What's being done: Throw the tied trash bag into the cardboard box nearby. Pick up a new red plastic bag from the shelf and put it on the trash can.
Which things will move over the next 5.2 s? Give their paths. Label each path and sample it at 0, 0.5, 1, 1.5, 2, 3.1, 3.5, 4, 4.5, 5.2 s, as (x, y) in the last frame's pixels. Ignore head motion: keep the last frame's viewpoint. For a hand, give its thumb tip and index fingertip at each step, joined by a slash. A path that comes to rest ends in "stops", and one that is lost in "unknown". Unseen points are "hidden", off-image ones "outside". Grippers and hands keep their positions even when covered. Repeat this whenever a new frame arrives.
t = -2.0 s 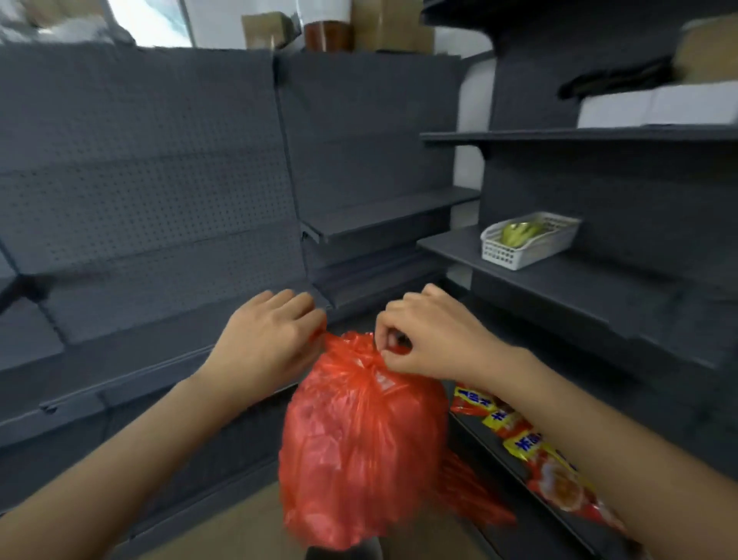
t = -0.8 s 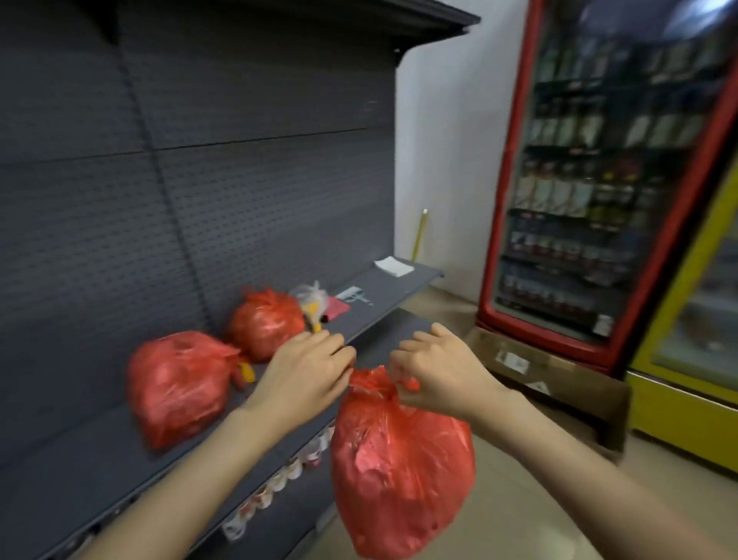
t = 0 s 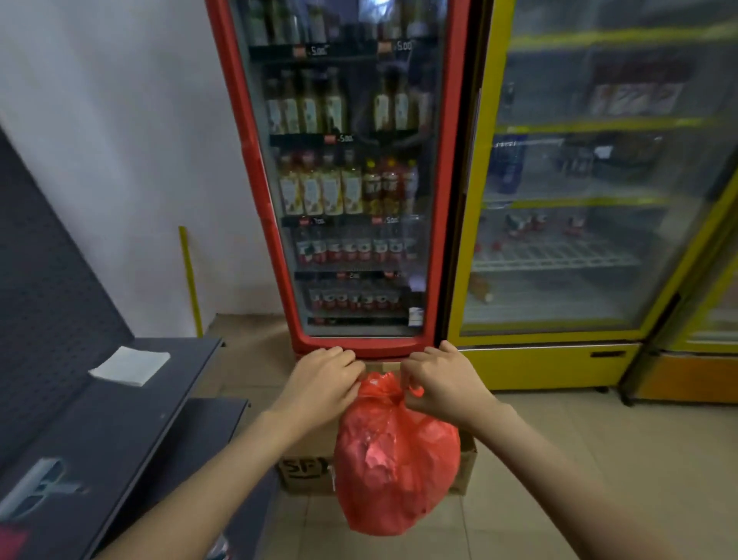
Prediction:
tied full red trash bag: (394, 458) (385, 323) (345, 352) hidden hidden hidden hidden hidden hidden hidden
left hand: (356, 388)/(349, 387) (351, 313)/(354, 303) (386, 314)/(387, 307) (623, 544)/(637, 542) unknown
right hand: (412, 403)/(416, 394) (396, 302)/(394, 301) (420, 319)/(421, 317) outside unknown

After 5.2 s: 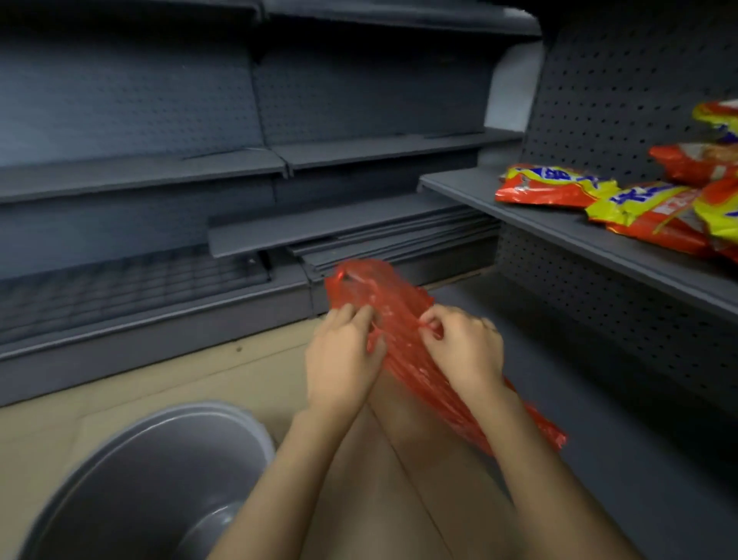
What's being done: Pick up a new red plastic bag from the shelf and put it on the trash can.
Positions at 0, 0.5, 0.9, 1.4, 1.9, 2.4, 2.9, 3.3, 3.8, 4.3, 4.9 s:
empty red plastic bag: (409, 341) (206, 274) (155, 416) (175, 457) (175, 511) (213, 526) (220, 483) (199, 510) (200, 514) (194, 531) (201, 537)
left hand: (378, 339)/(374, 331) (149, 276)/(142, 270) (69, 410)/(66, 411) (111, 383)/(107, 381) (95, 476)/(102, 474) outside outside outside outside outside (124, 461)/(121, 461)
right hand: (424, 327)/(422, 321) (196, 254)/(200, 248) (104, 448)/(112, 425) (144, 401)/(160, 395) (113, 434)/(122, 431) (186, 522)/(205, 511) (270, 496)/(269, 484) (295, 529)/(276, 503) outside outside (160, 468)/(193, 452)

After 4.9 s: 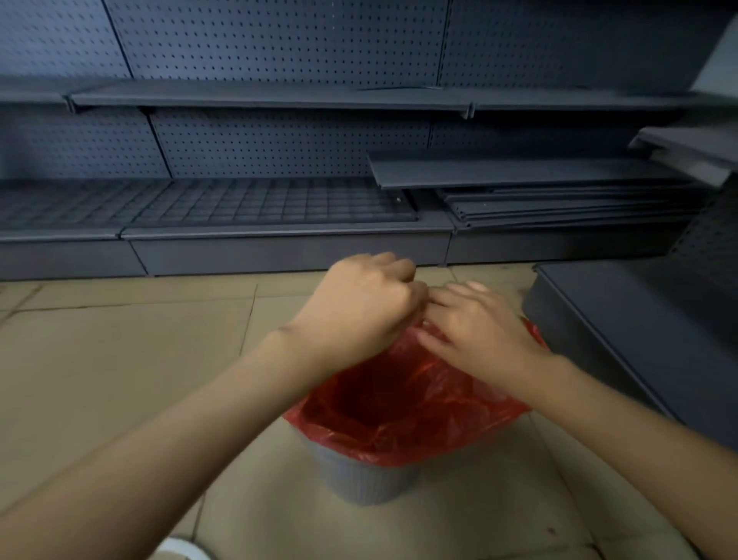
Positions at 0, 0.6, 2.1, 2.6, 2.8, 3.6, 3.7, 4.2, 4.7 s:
empty red plastic bag: (398, 398) (389, 388) (377, 350) (374, 363) (377, 367) (363, 349) stops
left hand: (409, 307)/(399, 308) (327, 330)/(323, 328) (298, 333)/(303, 323) (328, 319)/(338, 312) (342, 334)/(345, 292) (332, 319)/(325, 286) (342, 322)/(342, 297) (331, 387)/(331, 377) (327, 396)/(322, 399)
right hand: (417, 325)/(429, 325) (409, 326)/(419, 319) (400, 292)/(398, 288) (387, 320)/(381, 302) (382, 341)/(383, 312) (377, 294)/(383, 265) (375, 296)/(376, 274) (384, 401)/(384, 379) (398, 426)/(396, 419)

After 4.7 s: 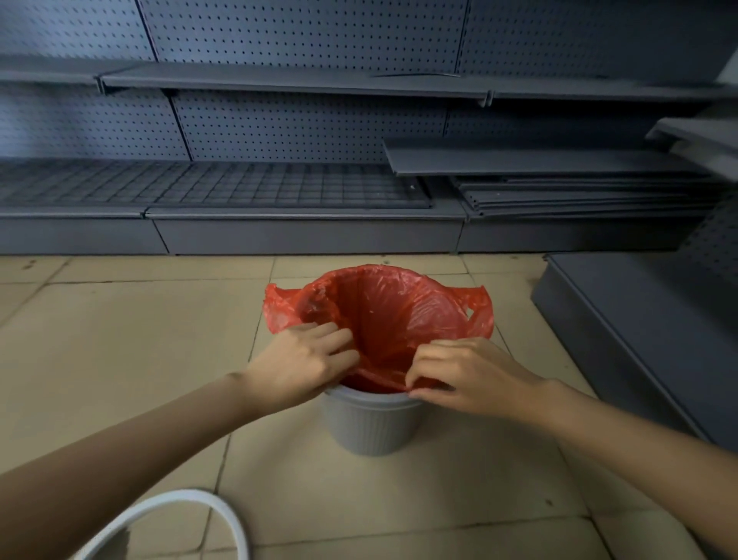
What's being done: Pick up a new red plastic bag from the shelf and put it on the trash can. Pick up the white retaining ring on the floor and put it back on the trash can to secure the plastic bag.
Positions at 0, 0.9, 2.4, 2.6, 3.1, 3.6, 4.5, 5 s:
empty red plastic bag: (378, 323) (384, 340) (371, 338) stops
white retaining ring: (164, 537) (164, 537) (164, 537) (164, 537) (164, 537) outside (68, 381) (340, 301)
left hand: (346, 362)/(341, 364) (314, 324)/(324, 317) (296, 348)/(299, 335) (253, 345)/(251, 317) outside/(21, 553) outside (18, 394)/(3, 377) (259, 283)/(255, 264)
right hand: (411, 390)/(409, 384) (478, 328)/(454, 312) (401, 336)/(401, 335) (315, 326)/(303, 320) (171, 493)/(161, 477) (221, 534)/(209, 511) (206, 315)/(206, 268) (407, 276)/(408, 257)

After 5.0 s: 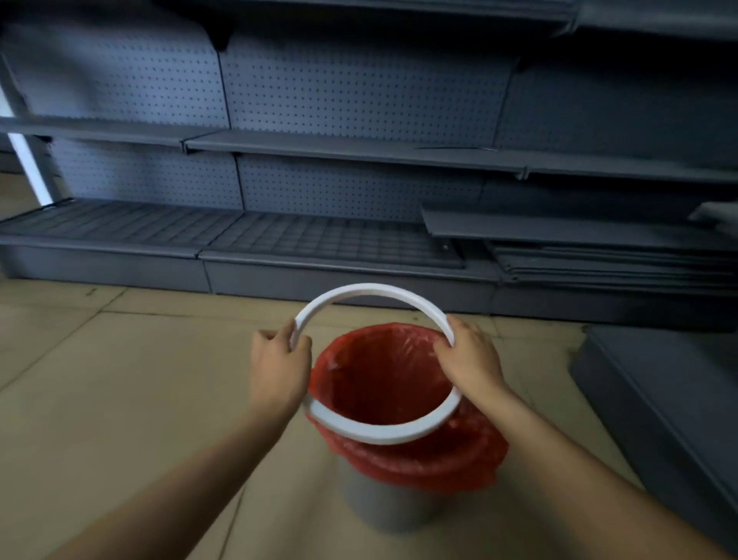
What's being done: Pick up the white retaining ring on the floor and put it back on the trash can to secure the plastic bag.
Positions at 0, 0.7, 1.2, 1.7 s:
white retaining ring: (376, 363) (402, 392) (407, 399) (410, 400)
left hand: (298, 336)/(296, 316) (323, 359)/(326, 338) (329, 377)/(329, 349) (349, 370)/(343, 336)
right hand: (441, 340)/(442, 321) (470, 371)/(476, 341) (480, 381)/(480, 351) (471, 382)/(479, 343)

